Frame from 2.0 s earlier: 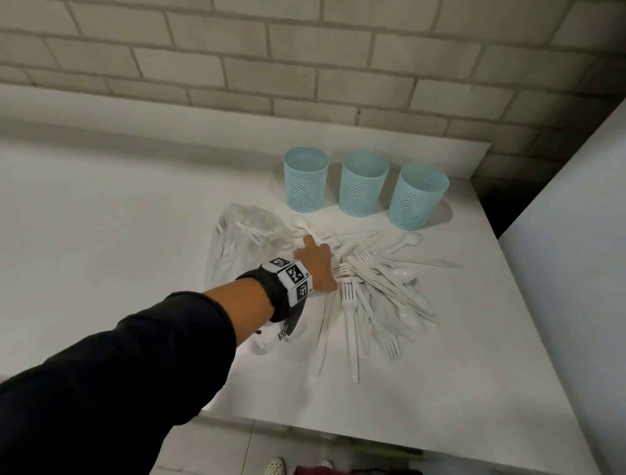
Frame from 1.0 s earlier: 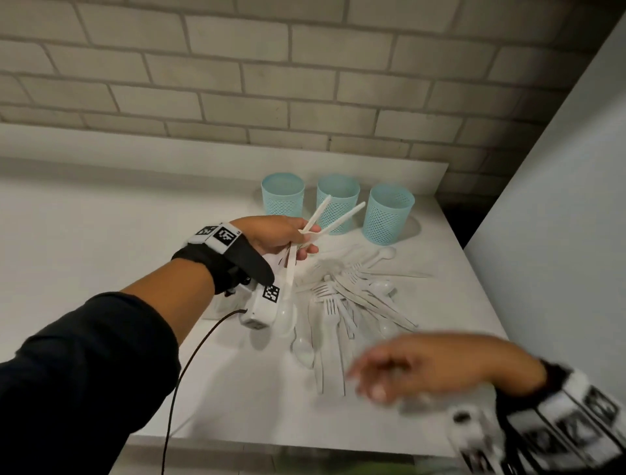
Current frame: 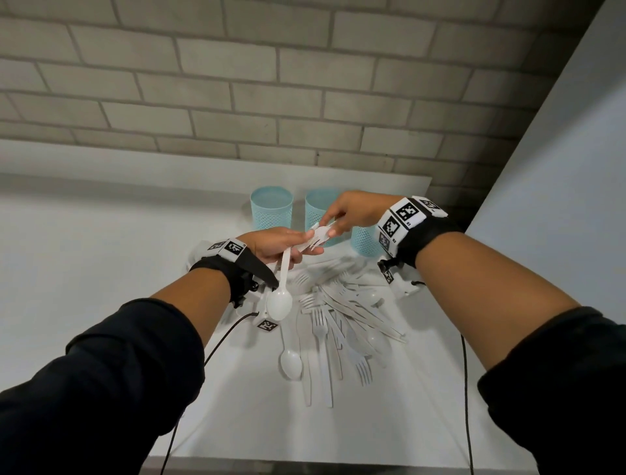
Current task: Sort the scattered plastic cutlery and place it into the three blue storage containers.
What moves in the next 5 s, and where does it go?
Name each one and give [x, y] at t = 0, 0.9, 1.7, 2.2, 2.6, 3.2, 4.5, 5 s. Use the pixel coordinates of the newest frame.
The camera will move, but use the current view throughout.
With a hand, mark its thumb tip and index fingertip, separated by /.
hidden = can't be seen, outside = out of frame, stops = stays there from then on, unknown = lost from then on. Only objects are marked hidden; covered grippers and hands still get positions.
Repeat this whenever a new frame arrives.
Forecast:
white plastic fork: [317, 236] [332, 220] hidden hidden hidden [314, 197] stops
white plastic knife: [303, 245] [307, 219] [310, 212] [309, 161] [279, 191] [292, 197] stops
pair of white plastic spoons: [283, 281] [308, 252] [297, 242] [285, 238] [264, 238] [281, 219] [322, 244] [329, 213]
left hand: [312, 233]/[321, 242] [303, 202]/[303, 210] [310, 193]/[305, 198] [269, 189]/[280, 193] [245, 187]/[255, 187] [250, 182]/[264, 181] [325, 235]/[328, 248] [316, 223]/[330, 239]
right hand: [326, 236]/[319, 227] [322, 215]/[320, 222] [321, 160]/[321, 160] [320, 134]/[319, 142] [283, 169]/[281, 168] [281, 242]/[276, 215] [335, 246]/[340, 248] [342, 189]/[342, 191]

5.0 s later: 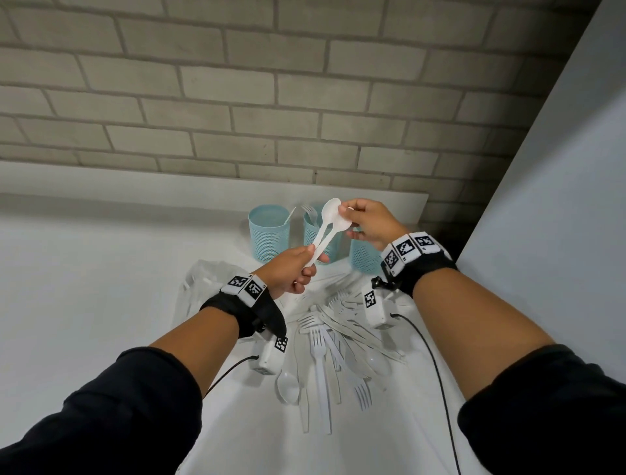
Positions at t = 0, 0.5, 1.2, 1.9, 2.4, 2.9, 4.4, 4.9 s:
pair of white plastic spoons: [327, 231] [389, 187] [371, 220] [376, 222] stops
bunch of white plastic spoons: hidden hidden hidden hidden [268, 271] [291, 295] [273, 273] [303, 248]
bunch of white plastic forks: hidden hidden hidden hidden [329, 273] [313, 274] [329, 232] [341, 240]
left hand: [313, 242]/[327, 258] [314, 257]/[319, 263] [284, 278]/[274, 268] [281, 295]/[273, 292] [272, 288]/[271, 289] [282, 314]/[278, 316] [287, 283]/[285, 281] [312, 249]/[317, 249]
right hand: [339, 208]/[339, 210] [381, 181]/[382, 182] [365, 197]/[375, 185] [345, 323]/[352, 310] [332, 282]/[335, 285] [323, 282]/[311, 263] [320, 236]/[325, 251] [320, 242]/[311, 251]

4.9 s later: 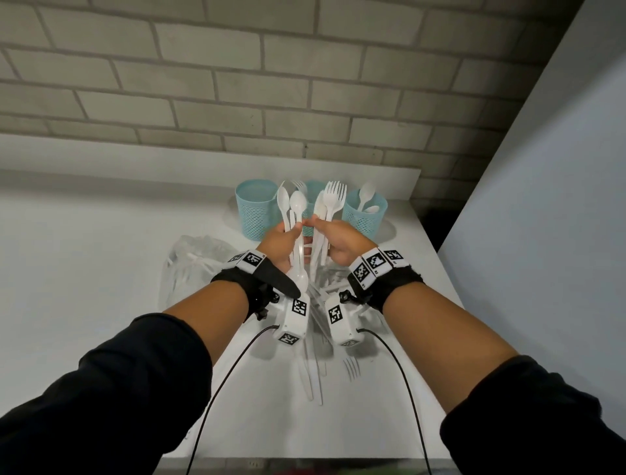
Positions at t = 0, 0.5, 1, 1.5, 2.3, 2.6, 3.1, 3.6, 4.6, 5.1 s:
bunch of white plastic spoons: [292, 223] [296, 225] [299, 224] [285, 218] [268, 199] [267, 202] [270, 205] [253, 205] [239, 196] [259, 198]
bunch of white plastic forks: [331, 214] [322, 215] [331, 208] [322, 209] [330, 165] [312, 190] stops
pair of white plastic knives: [318, 230] [310, 225] [315, 218] [302, 220] [288, 200] [288, 202] [291, 207] [292, 189] [275, 190] [275, 190]
left hand: [301, 224]/[307, 224] [314, 237]/[315, 238] [316, 237]/[319, 238] [302, 228]/[304, 227] [288, 209]/[290, 204] [289, 212]/[289, 205] [291, 211]/[293, 208] [269, 205]/[276, 206] [252, 189]/[257, 181] [267, 187]/[276, 182]
right hand: [310, 217]/[300, 226] [308, 209]/[294, 230] [317, 208]/[306, 214] [316, 199]/[302, 208] [316, 170]/[313, 166] [310, 170]/[322, 158] [283, 185]/[293, 167] [295, 167]/[298, 163] [265, 162]/[274, 173] [296, 244]/[295, 249]

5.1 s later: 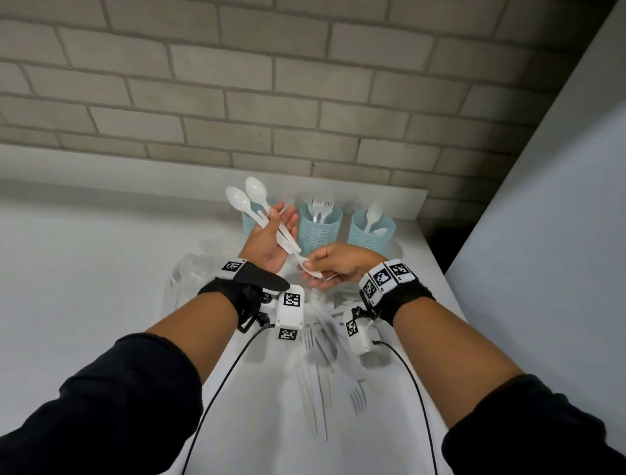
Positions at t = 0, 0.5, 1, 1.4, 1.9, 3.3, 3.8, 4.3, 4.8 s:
bunch of white plastic spoons: [266, 218] [287, 234] [307, 247] [314, 250] [340, 237] [381, 222] stops
bunch of white plastic knives: hidden hidden hidden hidden hidden hidden hidden [294, 282] [299, 266]
few white plastic forks: hidden hidden hidden hidden hidden hidden [345, 292] [365, 256] [354, 272]
left hand: [275, 208]/[285, 204] [296, 237]/[306, 242] [314, 249]/[323, 257] [318, 250]/[328, 259] [329, 255]/[332, 268] [288, 322]/[277, 307] [276, 322]/[271, 326] [286, 285]/[275, 281] [303, 283]/[288, 272]
right hand: [303, 266]/[301, 271] [335, 253]/[335, 252] [328, 234]/[323, 228] [322, 212]/[323, 220] [346, 217]/[356, 201] [368, 273]/[367, 273] [352, 295]/[347, 288] [369, 265]/[372, 272] [350, 284]/[362, 287]

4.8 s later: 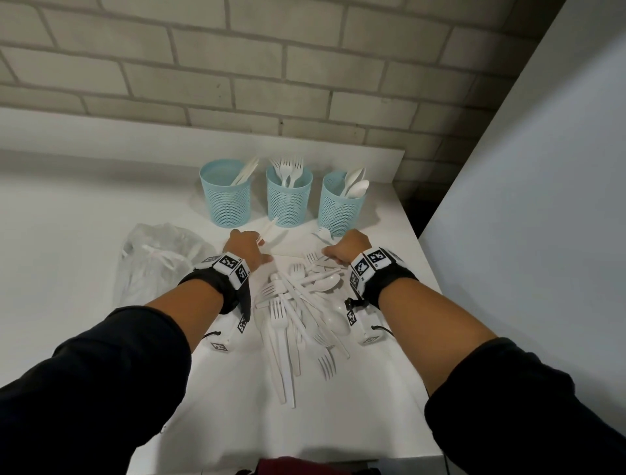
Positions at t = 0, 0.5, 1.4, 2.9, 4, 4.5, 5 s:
bunch of white plastic knives: [268, 233] [271, 238] [232, 215] [288, 244] [264, 225] [266, 214] [256, 214]
few white plastic forks: [326, 238] [323, 230] [312, 240] [297, 216] [315, 200] [292, 185] [310, 161]
white plastic spoon: hidden [324, 237] [315, 242] [299, 205] [278, 212] [275, 223] [270, 196]
left hand: [272, 252]/[257, 241] [257, 249]/[249, 244] [248, 211]/[241, 219] [284, 200]/[311, 216] [283, 215]/[284, 209] [286, 212]/[288, 208] [269, 204]/[277, 202]
right hand: [322, 251]/[335, 253] [321, 243]/[322, 246] [306, 259]/[320, 257] [287, 201]/[292, 198] [331, 170]/[316, 176] [280, 192]/[279, 189] [327, 148]/[327, 140]

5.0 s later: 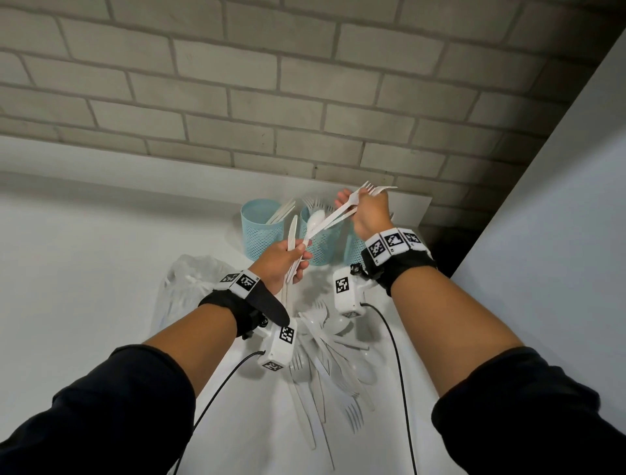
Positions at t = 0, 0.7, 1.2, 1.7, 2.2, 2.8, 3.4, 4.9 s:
bunch of white plastic knives: [291, 253] [289, 248] [289, 245] [284, 243] [300, 254] [295, 249] [295, 182] [283, 214]
few white plastic forks: [345, 207] [332, 207] [330, 209] stops
white plastic spoon: [307, 237] [304, 223] [310, 217] [374, 191] [375, 223] [384, 227] stops
left hand: [304, 244]/[312, 243] [305, 234]/[309, 230] [305, 224]/[311, 229] [287, 224]/[305, 238] [310, 242]/[321, 237] [308, 229]/[319, 237] [267, 246]/[273, 245] [308, 340]/[287, 345]
right hand: [360, 194]/[361, 187] [329, 202]/[338, 186] [306, 190]/[312, 178] [382, 170]/[406, 156] [370, 215]/[377, 210] [291, 220]/[284, 228] [304, 158]/[304, 160] [373, 335]/[381, 333]

